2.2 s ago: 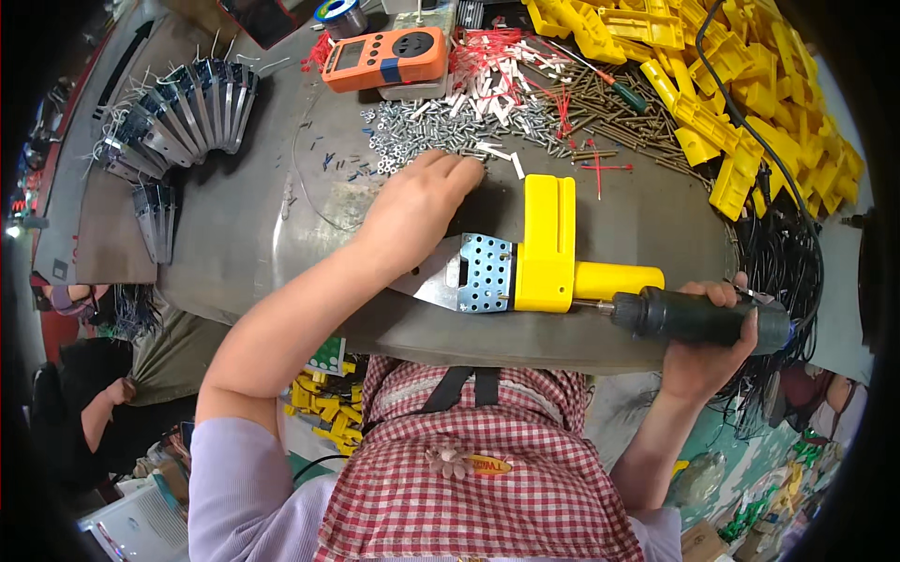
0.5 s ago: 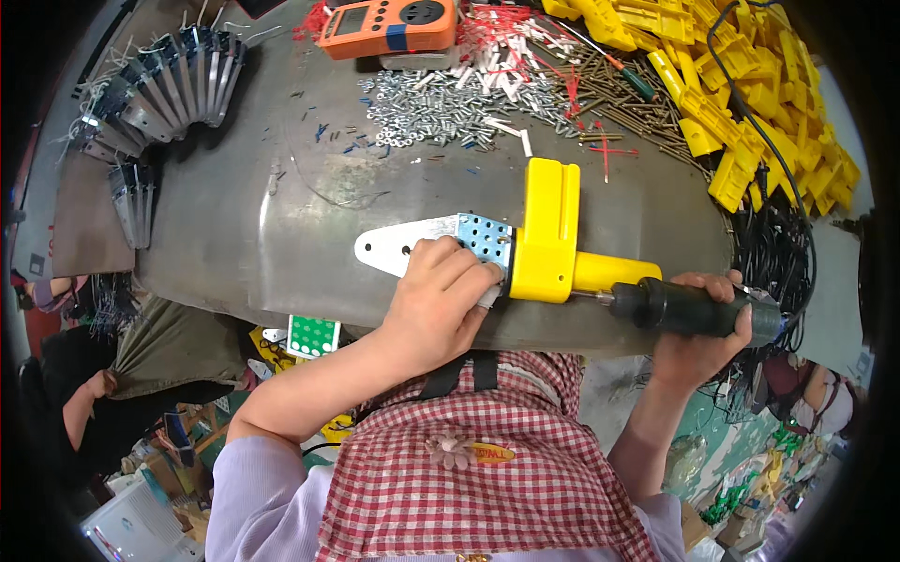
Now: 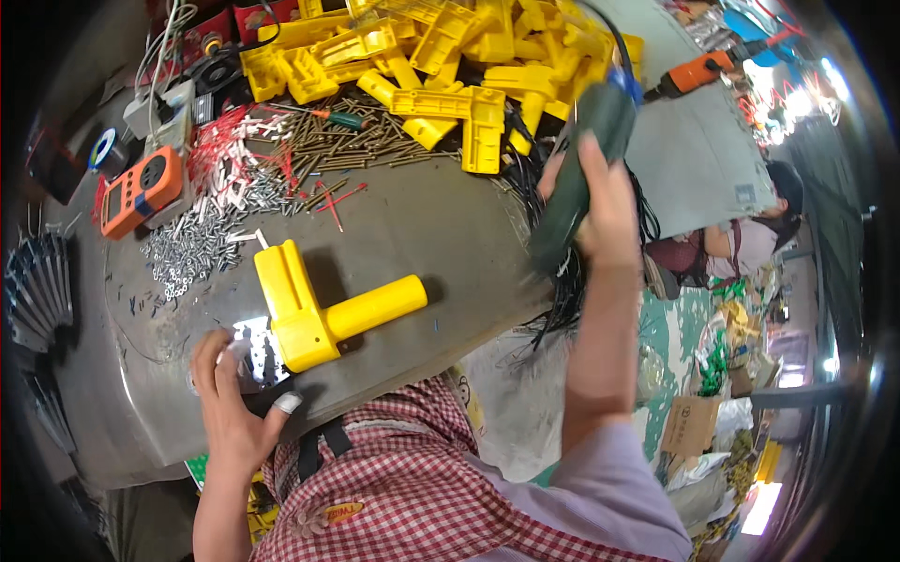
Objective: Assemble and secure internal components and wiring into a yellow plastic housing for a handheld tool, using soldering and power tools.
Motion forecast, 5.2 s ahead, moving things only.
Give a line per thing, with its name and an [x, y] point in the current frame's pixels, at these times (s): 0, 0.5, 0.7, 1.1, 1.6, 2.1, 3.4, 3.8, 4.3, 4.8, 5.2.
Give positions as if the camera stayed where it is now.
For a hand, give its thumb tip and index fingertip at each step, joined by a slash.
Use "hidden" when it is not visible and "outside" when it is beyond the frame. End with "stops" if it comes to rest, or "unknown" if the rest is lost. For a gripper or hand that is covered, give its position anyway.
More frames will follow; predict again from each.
yellow housing with metal heating plate: [298, 337] [276, 345] [281, 343] [286, 338] [285, 381] stops
dark electric screwdriver: [579, 176] [590, 149] stops
black power cord: hidden [559, 167] [574, 141] [598, 131] [648, 171] [480, 222] [420, 249] [426, 242] [466, 242] [467, 251] [451, 231]
white insulating sleeve: hidden hidden hidden hidden hidden [307, 244] [268, 305] [267, 305] [332, 269] [342, 313] [384, 330]
white insulating sleeve: hidden hidden hidden hidden hidden hidden [251, 244] [251, 244] [267, 257] [283, 271] [297, 282]
yellow plastic housing half: [471, 112] [471, 112] [471, 112] [408, 175] [385, 190] stops
left hand: [274, 387]/[249, 349] [219, 368]/[207, 347] [215, 336]/[201, 308] [282, 335]/[277, 297] [506, 360]/[524, 292] [304, 248]/[295, 216] [271, 320]/[262, 297] [289, 313]/[280, 298] [276, 264]/[283, 236] [265, 260]/[272, 237] [300, 288]/[297, 271]
right hand: [573, 141]/[564, 136] [562, 178]/[570, 179] [581, 146]/[583, 145] [600, 94]/[585, 91] [704, 105]/[678, 70] [356, 242]/[352, 225] [297, 307]/[296, 294] [314, 304]/[315, 289] [352, 272]/[340, 262] [339, 282]/[335, 275] [356, 283]/[346, 275]

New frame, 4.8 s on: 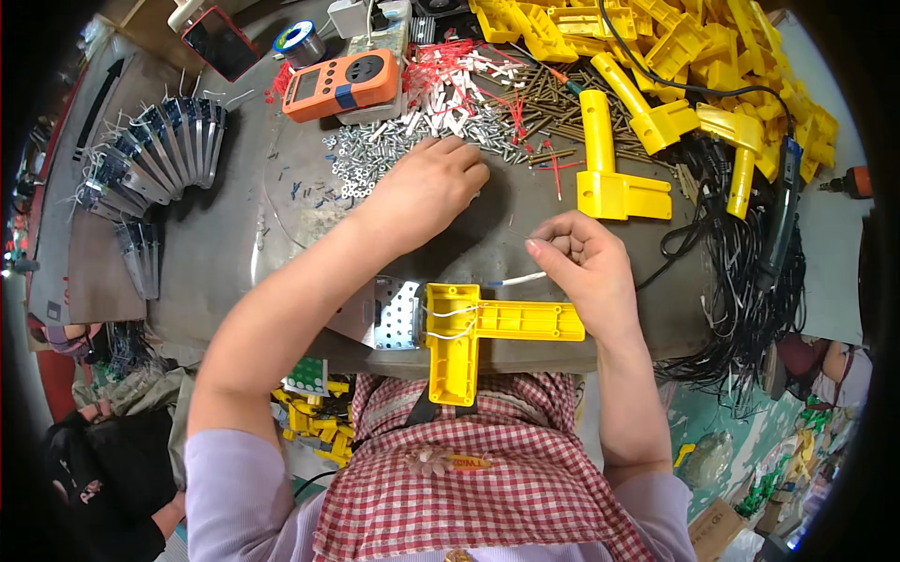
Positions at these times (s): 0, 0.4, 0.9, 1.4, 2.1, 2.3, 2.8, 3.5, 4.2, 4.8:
black power cord: [661, 267] [665, 243] [662, 245] [654, 247] [664, 250] [659, 260] [682, 268] [672, 277] [662, 242] [604, 261]
white insulating sleeve: [523, 278] [568, 312] [558, 309] [505, 292] [530, 251] [554, 249] [604, 247] hidden hidden hidden
white insulating sleeve: [490, 216] [500, 232] [505, 250] [490, 248] [530, 255] [553, 254] [602, 254] hidden hidden [456, 312]
indicator light with red leads: hidden hidden hidden hidden hidden hidden hidden [548, 168] [514, 208] [425, 250]
left hand: [455, 198]/[471, 179] [502, 239]/[503, 221] [508, 264]/[508, 241] [490, 258]/[487, 235] [486, 263]/[501, 234] [453, 256]/[479, 242] [529, 155]/[551, 139] [506, 177]/[512, 156] [496, 207]/[497, 195] [436, 240]/[432, 227]
right hand: [532, 247]/[530, 240] [559, 256]/[550, 244] [542, 259]/[540, 256] [542, 268]/[530, 246] [548, 275]/[537, 246] [525, 272]/[523, 257] [612, 221]/[597, 219] [557, 197]/[554, 191] [540, 208]/[540, 205] [487, 312]/[475, 304]

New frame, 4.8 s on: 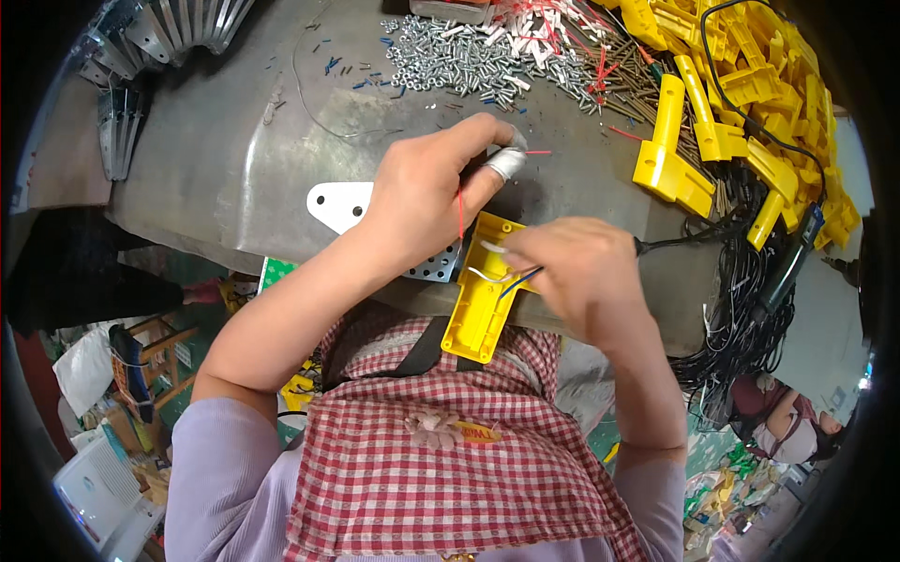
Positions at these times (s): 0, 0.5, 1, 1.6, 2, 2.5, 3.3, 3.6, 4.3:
black power cord: [661, 243] [688, 244] [686, 231] [690, 238] [689, 238] [682, 241] [687, 236] [682, 230] [659, 239]
white insulating sleeve: hidden hidden hidden [599, 222] hidden hidden hidden hidden [590, 172]
indicator light with red leads: [485, 169] [471, 255] [479, 218] [505, 189] [477, 215] [491, 247] [482, 177] [470, 169] [492, 167]
left hand: [502, 162]/[502, 147] [492, 237]/[498, 215] [506, 231]/[508, 211] [500, 197]/[505, 180] [490, 213]/[494, 188] [495, 211]/[516, 160] [504, 192]/[495, 117] [502, 178]/[506, 123] [471, 213]/[500, 198]
right hand: [524, 258]/[514, 246] [546, 226]/[543, 219] [544, 224]/[553, 209] [558, 211]/[560, 206] [538, 201]/[539, 194] [530, 203]/[526, 204] [540, 186]/[540, 180] [530, 202]/[524, 182] [526, 271]/[537, 244]

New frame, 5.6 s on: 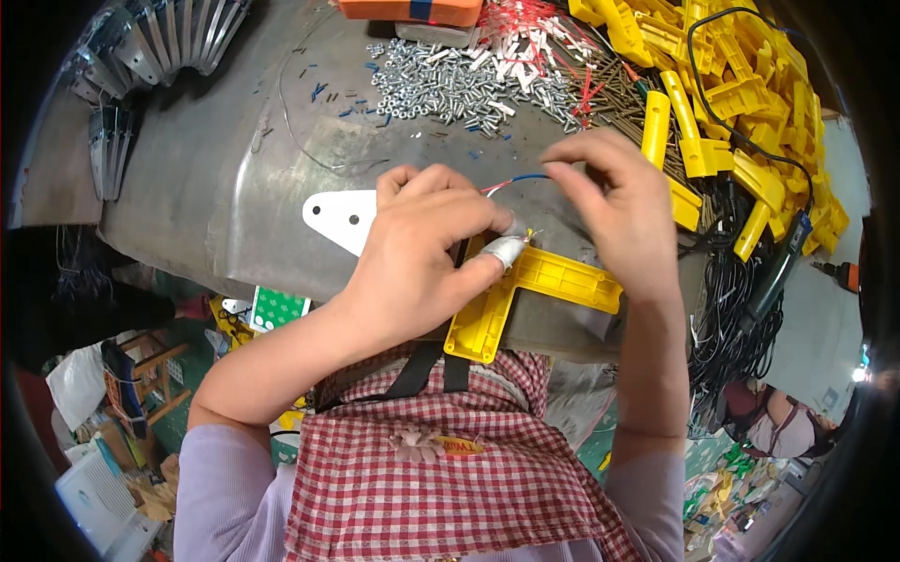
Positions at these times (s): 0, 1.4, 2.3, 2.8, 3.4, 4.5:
black power cord: [689, 250] [670, 259] [670, 253] [683, 253] [640, 266] [640, 266]
indicator light with red leads: [492, 190] hidden hidden [462, 204] stops
black and yellow soldering iron: hidden hidden hidden outside outside [628, 54]
thin solder wire strand: [290, 129] [290, 129] [290, 129] [290, 129] [495, 168] [504, 166]
left hand: [495, 252]/[495, 233] [501, 250]/[527, 173] [502, 247]/[541, 153] [400, 192]/[436, 137] [446, 170]/[458, 148] [470, 166]/[477, 147]
right hand: [555, 171]/[556, 159] [538, 243]/[540, 237] [533, 234]/[530, 227] [558, 231]/[557, 219] outside [669, 12]/[649, 21]

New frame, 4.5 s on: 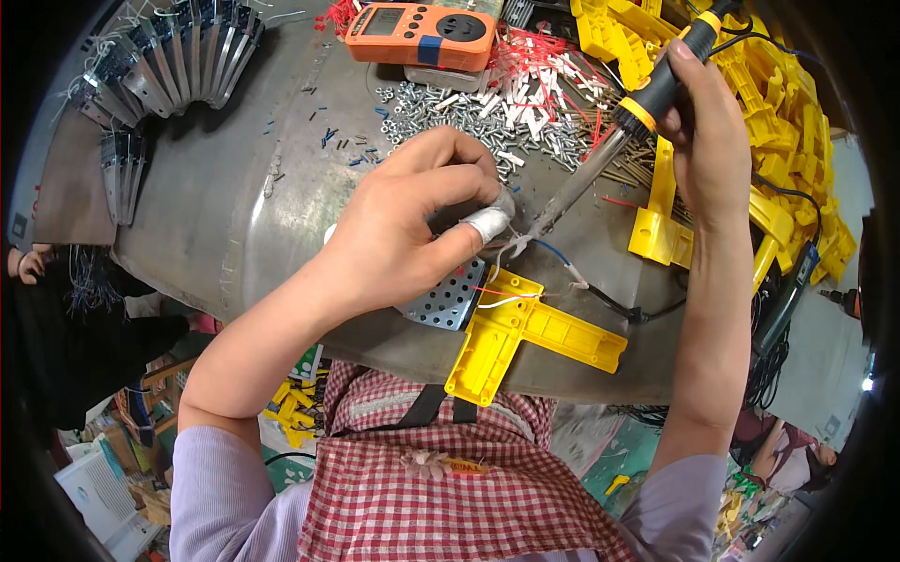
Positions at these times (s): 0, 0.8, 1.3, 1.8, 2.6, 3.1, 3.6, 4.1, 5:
yellow housing with metal heating plate: [501, 306] [501, 306] [501, 306] [501, 306] [501, 306] [501, 306] [501, 306] [491, 323] [477, 318]
black power cord: [640, 315] [640, 315] [640, 315] [640, 315] [640, 315] [640, 315] [640, 315] [640, 315] [677, 319]
white insulating sleeve: [578, 275] [578, 275] [578, 275] [578, 275] [578, 275] [578, 275] [578, 275] [578, 275] [530, 282]
white insulating sleeve: [578, 287] [578, 287] [578, 287] [578, 287] [578, 287] [578, 287] [578, 287] [578, 287] [563, 306]
black and yellow soldering iron: [640, 110] [663, 120] [638, 150] [636, 149] [640, 129] [610, 118] [677, 84] outside outside
thin solder wire strand: [512, 233] [528, 257] [538, 286] [537, 289] [516, 242] [520, 247] [396, 200] [303, 171] [303, 171]
left hand: [479, 228]/[486, 208] [487, 270]/[492, 250] [506, 289]/[511, 266] [508, 287]/[513, 267] [479, 249]/[486, 232] [496, 245]/[496, 225] [393, 197]/[388, 173] [425, 339]/[451, 238] [479, 293]/[490, 234]
right hand: [683, 56]/[662, 65] [705, 61]/[681, 70] [668, 79]/[652, 95] [664, 76]/[645, 90] [661, 71]/[652, 88] [627, 59]/[619, 77] [712, 64]/[701, 74] outside [539, 289]/[536, 266]

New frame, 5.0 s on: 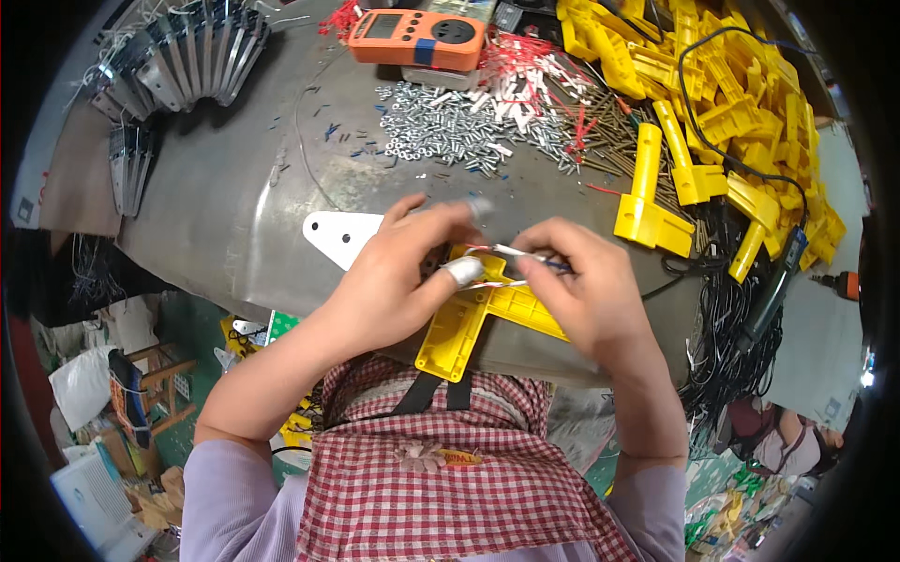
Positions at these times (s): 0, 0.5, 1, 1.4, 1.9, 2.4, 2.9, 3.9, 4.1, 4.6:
yellow housing with metal heating plate: [467, 288] [469, 284] [477, 275] [485, 274] [479, 268] [480, 277] [483, 278] [473, 265] [480, 268] [473, 251]
black power cord: [658, 289] [653, 286] [659, 290] [658, 304] [667, 293] [636, 307] stops
white insulating sleeve: [548, 283] [539, 291] [517, 285] [515, 295] [508, 286] [508, 286] [508, 286] [508, 286] [508, 286] hidden
green-handled screwdriver: [629, 110] [629, 110] [629, 110] [629, 110] [629, 110] [636, 116] [631, 119] [621, 277] [629, 272] [536, 217]
yellow plastic housing half: [645, 207] [645, 207] [645, 207] [645, 207] [645, 207] [642, 202] [637, 193] [647, 185] stops
left hand: [469, 271]/[479, 216] [471, 261]/[477, 238] [472, 296]/[477, 283] [467, 313]/[471, 299] [465, 291]/[464, 284] [469, 271]/[482, 250] [461, 280]/[477, 264] [464, 326]/[486, 300] [473, 331]/[493, 302] [568, 319]/[589, 253]
right hand: [525, 266]/[522, 245] [536, 281]/[534, 255] [532, 286]/[533, 273] [526, 270]/[528, 246] [536, 248]/[540, 228] [645, 136]/[643, 122] [648, 129]/[647, 125] [673, 260]/[606, 319] [686, 237]/[624, 313] [564, 221]/[541, 296]

